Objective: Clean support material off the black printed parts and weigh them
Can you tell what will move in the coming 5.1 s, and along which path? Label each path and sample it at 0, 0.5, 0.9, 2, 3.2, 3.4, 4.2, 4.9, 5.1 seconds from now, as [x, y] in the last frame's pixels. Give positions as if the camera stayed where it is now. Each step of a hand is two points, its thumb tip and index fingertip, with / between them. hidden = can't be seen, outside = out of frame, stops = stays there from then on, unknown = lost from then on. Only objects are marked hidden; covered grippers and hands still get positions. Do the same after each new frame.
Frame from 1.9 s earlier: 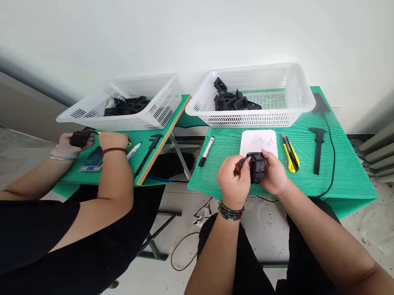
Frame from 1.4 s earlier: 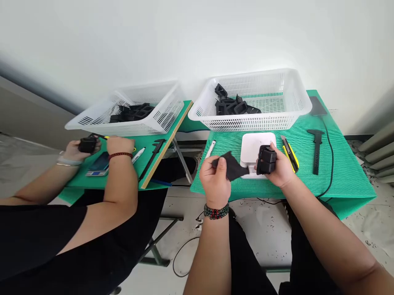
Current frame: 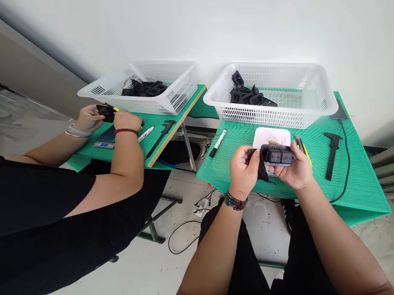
black printed plastic part: [278, 155] [278, 149] [260, 179] [282, 157] [278, 170] [277, 173] hidden hidden [259, 180]
black sanding sheet: [262, 168] [262, 163] [250, 157] [267, 168] [266, 161] [272, 187] [282, 161] [269, 164] [263, 164]
left hand: [261, 150]/[257, 153] [264, 155]/[260, 158] [259, 151]/[255, 154] [264, 159]/[262, 158] [279, 163]/[281, 163] [276, 162]/[277, 164] [300, 181]/[290, 147] [271, 170]/[271, 136] [251, 156]/[260, 141]
right hand: [290, 139]/[272, 143] [293, 136]/[277, 140] [263, 153]/[257, 166] [296, 138]/[284, 142] unknown

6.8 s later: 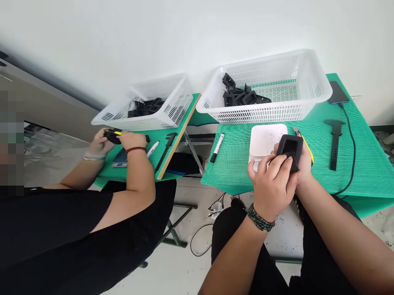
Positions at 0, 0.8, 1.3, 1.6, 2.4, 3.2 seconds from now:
black printed plastic part: [289, 152] [286, 156] [287, 155] [286, 152] [280, 164] [270, 169]
black sanding sheet: hidden [280, 173] [276, 174] [259, 171] [277, 172] [275, 185]
left hand: [295, 172]/[292, 160] [283, 180]/[284, 156] [284, 177]/[275, 151] [269, 165]/[268, 163] [280, 164]/[263, 146] [269, 161]/[266, 163]
right hand: [299, 132]/[284, 149] [294, 137]/[289, 150] [294, 132]/[290, 147] [291, 130]/[288, 141] [283, 140]/[273, 155] [264, 149]/[273, 165]

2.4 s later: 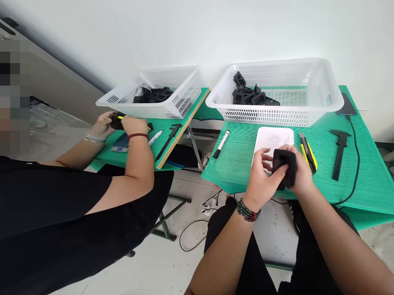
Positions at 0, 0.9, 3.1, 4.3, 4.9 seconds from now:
black printed plastic part: [286, 167] [275, 171] [277, 177] [279, 177] [282, 183]
black sanding sheet: [281, 175] [279, 187] [283, 191] [284, 190] [281, 196]
left hand: [285, 167]/[270, 148] [274, 163]/[271, 165] [267, 170]/[272, 170] [266, 175]/[277, 166] [272, 173]/[276, 169]
right hand: [292, 143]/[280, 157] [273, 151]/[279, 167] [269, 161]/[270, 166] [271, 161]/[270, 170] [274, 163]/[268, 177]

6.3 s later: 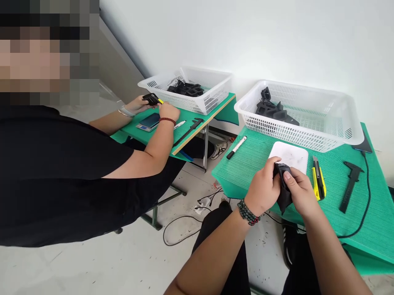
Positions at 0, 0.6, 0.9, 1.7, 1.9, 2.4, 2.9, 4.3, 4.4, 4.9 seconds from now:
black printed plastic part: [283, 175] [282, 170] [283, 170] [286, 182] [293, 183] [291, 183] [294, 182] [289, 181] [288, 182] [312, 169]
black sanding sheet: [284, 196] [288, 194] [294, 184] [282, 179] [282, 176] [283, 179] [278, 168] [278, 169] [277, 169] [243, 150]
left hand: [279, 173]/[282, 161] [281, 171]/[283, 156] [289, 170]/[276, 156] [276, 173]/[281, 176] [288, 178]/[285, 177] [289, 179]/[287, 187] [279, 169]/[274, 175] [276, 170]/[272, 183] [276, 170]/[271, 185] [244, 149]/[242, 163]
right hand: [284, 172]/[284, 183] [288, 169]/[280, 164] [298, 163]/[289, 161] [288, 172]/[281, 167] [297, 170]/[289, 167] [293, 172]/[287, 166] [293, 169]/[284, 172] [287, 167]/[277, 168] [287, 167]/[277, 168] [317, 159]/[307, 168]

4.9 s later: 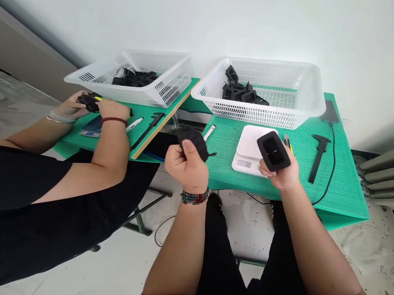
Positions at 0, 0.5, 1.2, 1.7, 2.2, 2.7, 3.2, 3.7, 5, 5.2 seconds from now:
black printed plastic part: [273, 152] [249, 164] [260, 160] [259, 158] [255, 161] [253, 157] [252, 162] [244, 178] [250, 182] hidden
black sanding sheet: [195, 143] [240, 153] [253, 169] [252, 167] [250, 170] [243, 175] [247, 176] hidden hidden hidden
left hand: [193, 142]/[198, 158] [242, 157]/[236, 151] [275, 186]/[270, 152] [275, 182]/[268, 154] [272, 183]/[260, 172] [266, 173]/[248, 176] [256, 177]/[247, 150] [226, 146]/[239, 138] [246, 149]/[245, 127] [255, 158]/[253, 135]
right hand: [276, 140]/[269, 151] [251, 152]/[244, 151] [264, 149]/[260, 149] [264, 145]/[259, 146] [260, 148]/[256, 149] [262, 143]/[256, 147] [261, 145]/[251, 146] [236, 161]/[229, 163] [245, 157]/[235, 161] [248, 156]/[240, 159]

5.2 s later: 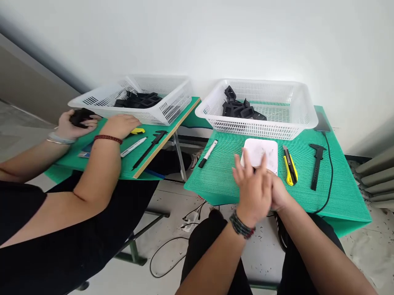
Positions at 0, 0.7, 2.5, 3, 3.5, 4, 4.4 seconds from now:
black printed plastic part: hidden hidden hidden [263, 173] [260, 172] [265, 161] [267, 161]
black sanding sheet: hidden hidden hidden [262, 172] [253, 166] [239, 162] [241, 159]
left hand: [261, 169]/[257, 147] [265, 178]/[263, 153] [259, 173]/[248, 147] [257, 173]/[250, 159] [259, 172]/[256, 170] [236, 165]/[236, 164] [235, 166]/[238, 161]

